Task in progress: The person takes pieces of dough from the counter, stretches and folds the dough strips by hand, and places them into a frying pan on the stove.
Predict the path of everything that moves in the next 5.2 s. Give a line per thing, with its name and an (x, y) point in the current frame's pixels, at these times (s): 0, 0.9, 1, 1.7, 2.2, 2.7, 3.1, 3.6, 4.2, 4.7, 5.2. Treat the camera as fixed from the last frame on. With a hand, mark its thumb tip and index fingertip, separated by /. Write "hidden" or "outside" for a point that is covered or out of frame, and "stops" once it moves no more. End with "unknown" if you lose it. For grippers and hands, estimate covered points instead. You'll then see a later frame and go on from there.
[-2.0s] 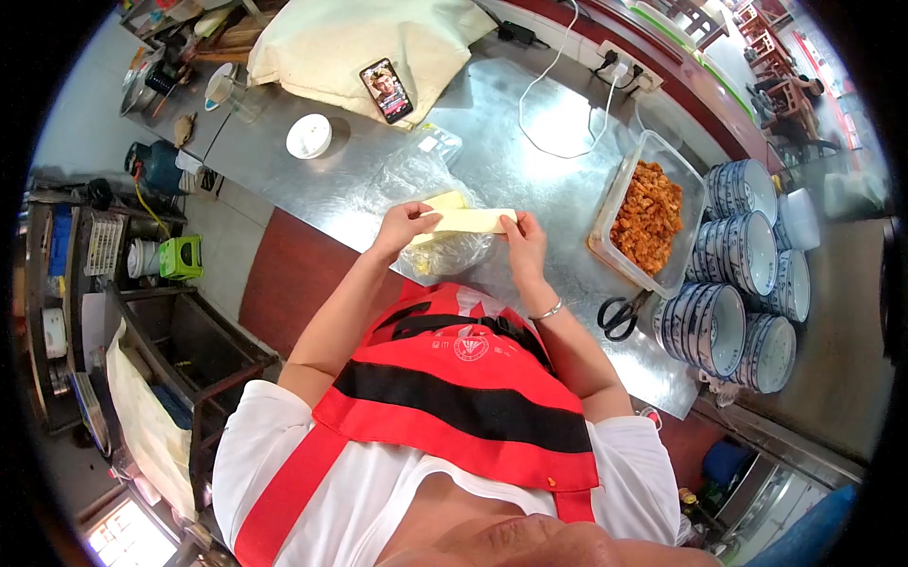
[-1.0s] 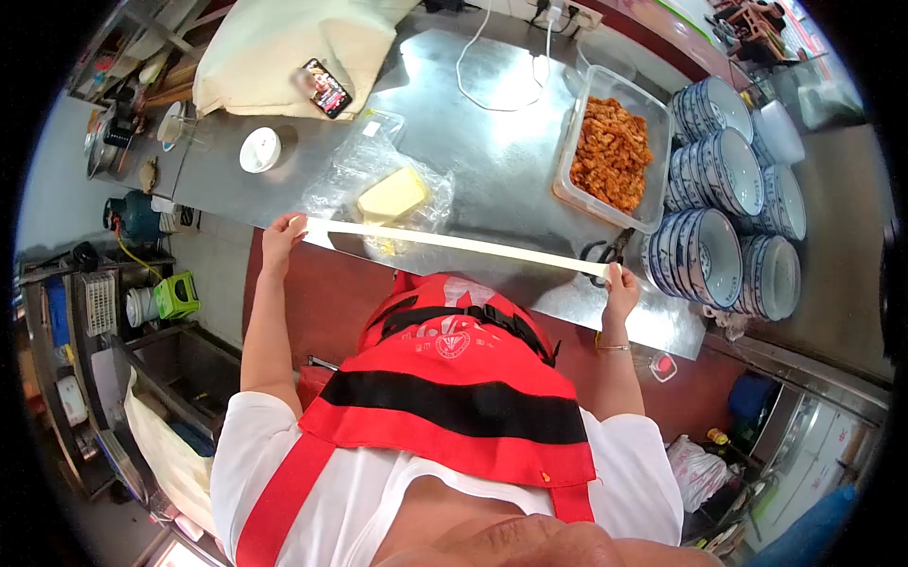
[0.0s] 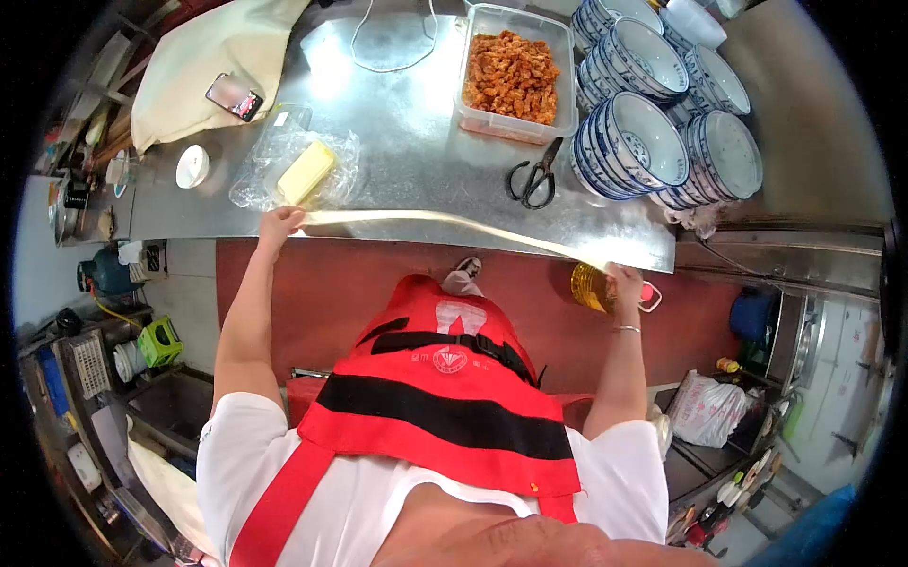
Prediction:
pale dough strip: (457, 220) (497, 189) (499, 262) (590, 216) (606, 206) (654, 182) (705, 78) (708, 94) (711, 114) (678, 148) (671, 142)
left hand: (303, 213)/(302, 210) (322, 224)/(323, 221) (324, 219)/(326, 217) (380, 212)/(382, 212) (407, 196)/(406, 196) (508, 114)/(504, 90) (706, 100)/(710, 107) (701, 128)/(702, 131) (706, 153)/(708, 139) (704, 124)/(703, 124) (716, 44)/(710, 41)
right hand: (610, 263)/(613, 263) (645, 269)/(644, 272) (655, 258)/(655, 259) (744, 237)/(740, 237) (771, 179)/(762, 177) (763, 86)/(744, 79) (740, 58)/(728, 53) (766, 43)/(745, 35) (765, 42)/(749, 31) (742, 38)/(699, 24) (686, 95)/(659, 98)

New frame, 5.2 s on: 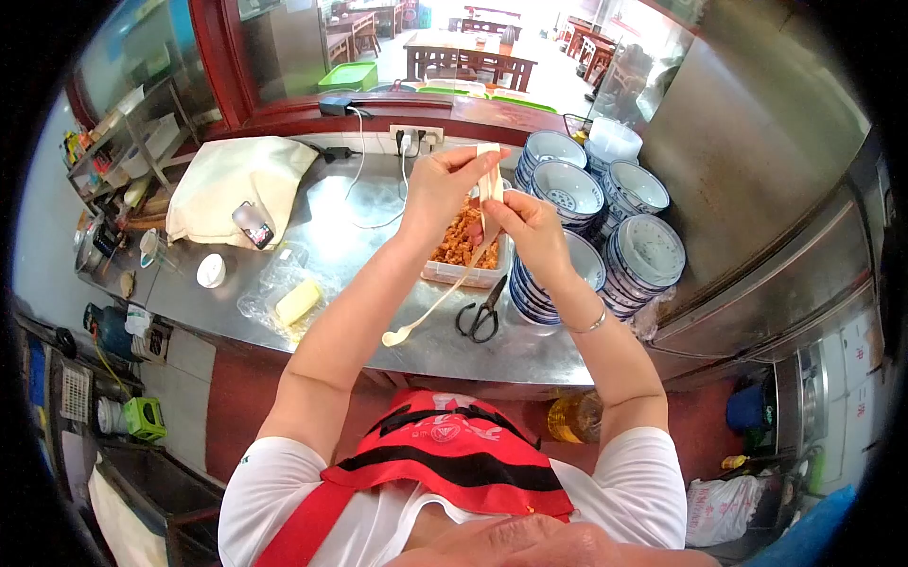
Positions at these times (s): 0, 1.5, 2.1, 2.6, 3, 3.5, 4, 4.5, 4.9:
pale dough strip: (487, 241) (453, 211) (438, 279) (421, 250) (415, 277) (421, 300) (393, 269) (385, 282) (397, 258)
left hand: (495, 162)/(503, 161) (453, 179)/(471, 168) (421, 213)/(443, 213) (433, 269)/(461, 271) (381, 178)/(405, 173) (382, 228)/(405, 230) (386, 280)/(416, 283) (371, 238)/(391, 230) (381, 222)/(383, 208)
right hand: (491, 206)/(480, 215) (485, 192)/(448, 201) (440, 216)/(422, 212) (416, 196)/(410, 187) (418, 240)/(391, 257) (409, 247)/(385, 252) (389, 222)/(380, 220) (403, 255)/(388, 270) (394, 293)/(399, 264)

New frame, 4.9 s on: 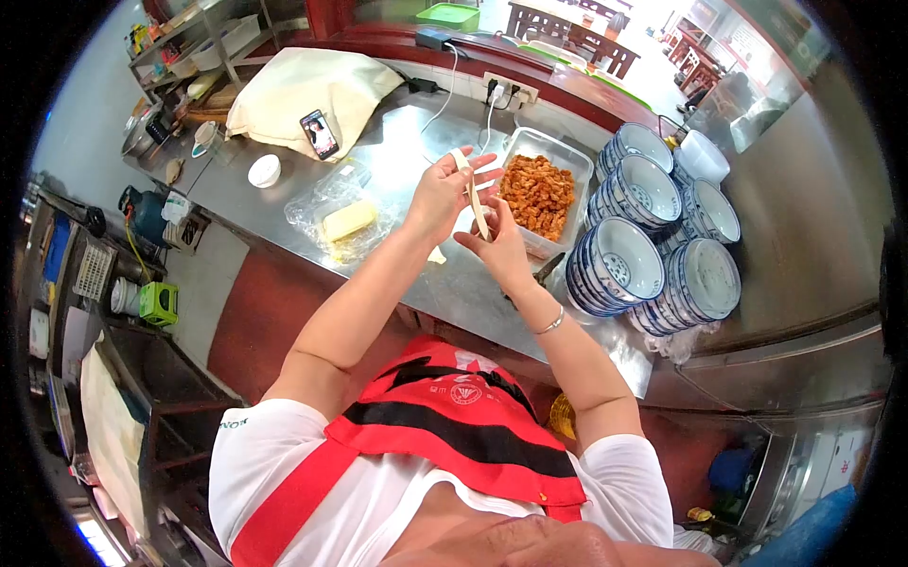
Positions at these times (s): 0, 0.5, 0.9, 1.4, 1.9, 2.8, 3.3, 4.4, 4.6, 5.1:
pale dough strip: (475, 203) (466, 209) (499, 230) (510, 226) (499, 251) (567, 204) (591, 191) (461, 183) (376, 142) (209, 259)
left hand: (471, 161)/(474, 148) (438, 163)/(439, 155) (447, 226)/(460, 230) (513, 229)/(510, 240) (539, 214)/(537, 221) (572, 216)/(577, 224) (596, 207)/(601, 213) (484, 102)/(524, 116) (377, 25)/(432, 20) (51, 253)/(61, 208)
right hand: (461, 237)/(474, 209) (501, 244)/(486, 247) (525, 236)/(508, 228) (526, 231)/(521, 235) (545, 193)/(547, 189) (596, 149)/(602, 148) (602, 138)/(605, 142) (513, 189)/(491, 181) (423, 255)/(417, 230) (361, 216)/(366, 237)

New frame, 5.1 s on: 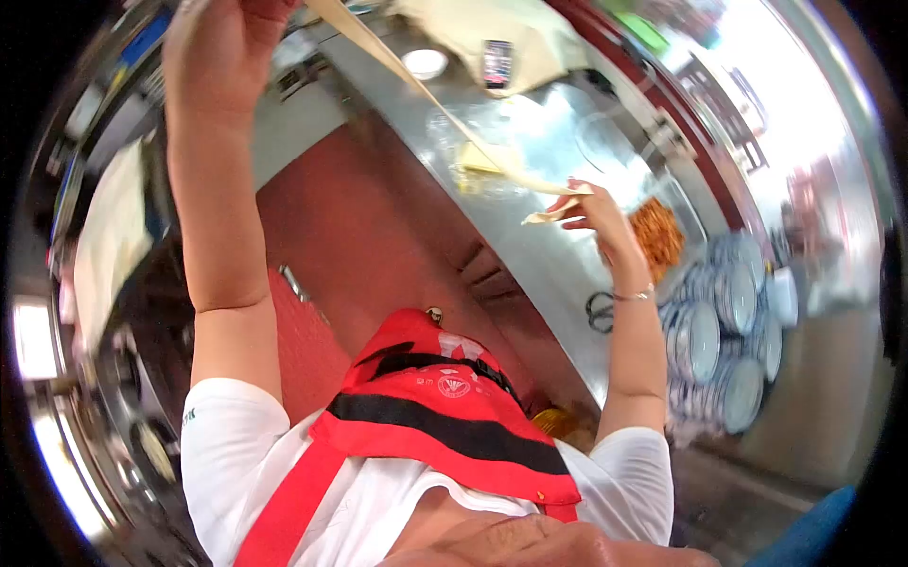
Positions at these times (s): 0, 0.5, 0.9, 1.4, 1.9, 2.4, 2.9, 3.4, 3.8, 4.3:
pale dough strip: (451, 119) (168, 385) (112, 458) (123, 474) hidden hidden hidden hidden hidden hidden
left hand: outside (92, 405)/(89, 382) (107, 502)/(102, 492) (135, 492)/(136, 493) (141, 511)/(141, 509) (153, 419)/(150, 409) (221, 319)/(225, 306) (371, 197)/(379, 189) (456, 131)/(458, 127) (475, 150)/(475, 148)
right hand: (574, 181)/(563, 200) (205, 244)/(228, 244) (71, 391)/(86, 393) (104, 463)/(102, 464) (154, 451)/(154, 453) (180, 357)/(177, 345) (340, 268)/(350, 257) (491, 185)/(503, 179) (514, 171)/(527, 168) (521, 172)/(529, 163)

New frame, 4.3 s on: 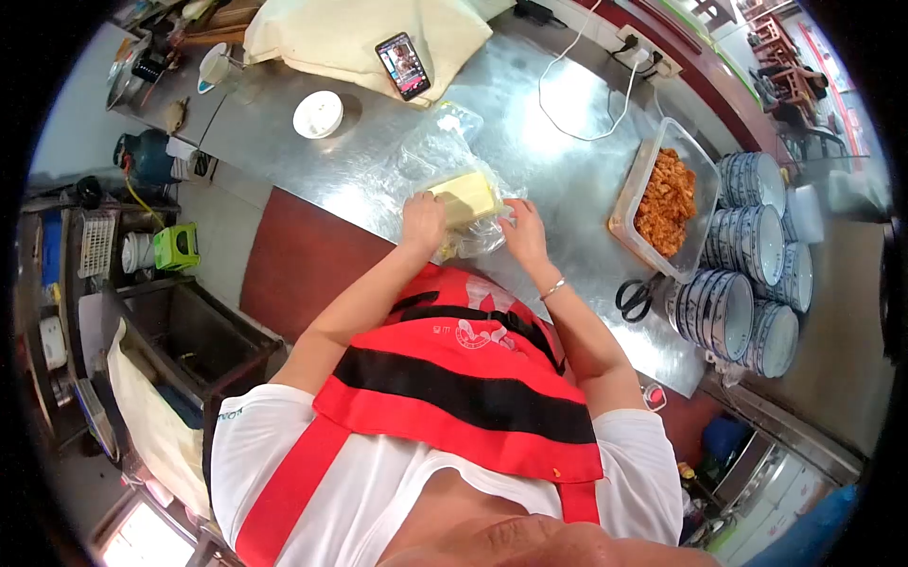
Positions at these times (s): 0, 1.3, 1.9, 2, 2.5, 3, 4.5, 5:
pale dough strip: hidden (475, 212) (474, 216) (474, 216) (550, 188) (565, 196) (563, 226) hidden
pale dough strip: hidden hidden hidden hidden hidden hidden (463, 211) (531, 209)
left hand: (438, 211)/(436, 207) (438, 213)/(435, 207) (444, 219)/(436, 209) (443, 215)/(436, 205) (535, 180)/(537, 183) (432, 201)/(429, 198) (440, 195)/(432, 194) (494, 210)/(492, 198)
right hand: (502, 220)/(507, 202) (503, 219)/(505, 203) (500, 219)/(503, 203) (500, 220)/(505, 202) (526, 185)/(525, 172) (584, 198)/(573, 187) (504, 201)/(497, 196) (523, 214)/(525, 200)

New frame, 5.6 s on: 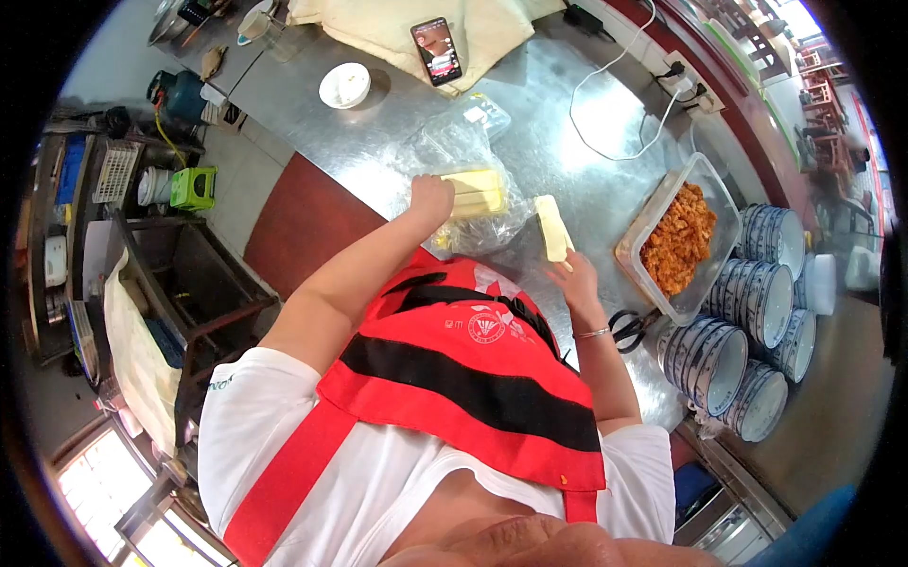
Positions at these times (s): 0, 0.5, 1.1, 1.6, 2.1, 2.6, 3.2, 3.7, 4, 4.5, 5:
pale dough strip: hidden (460, 209) (557, 211) (550, 224) (559, 209) stops
clear plastic wrap: (451, 153) (451, 153) (451, 153) (459, 154) (461, 147) (461, 144) (459, 144) (459, 146) (461, 149) (478, 155) (470, 157)
left hand: (444, 195)/(441, 197) (470, 196)/(466, 196) (454, 191)/(453, 182) (458, 189)/(459, 180) (487, 183)/(493, 174) (483, 180)/(486, 173) (481, 184)/(483, 176) (483, 185)/(482, 179) (478, 194)/(480, 187) (464, 198)/(472, 187) (469, 196)/(463, 195)
right hand: (567, 254)/(564, 245) (525, 220)/(522, 213) (576, 207)/(560, 194) (565, 243)/(554, 241) (532, 222)/(538, 211) (502, 200)/(509, 195) (502, 203)/(507, 197) (501, 208)/(506, 201) (500, 208)/(505, 204) (495, 201)/(492, 187) (489, 198)/(490, 193)

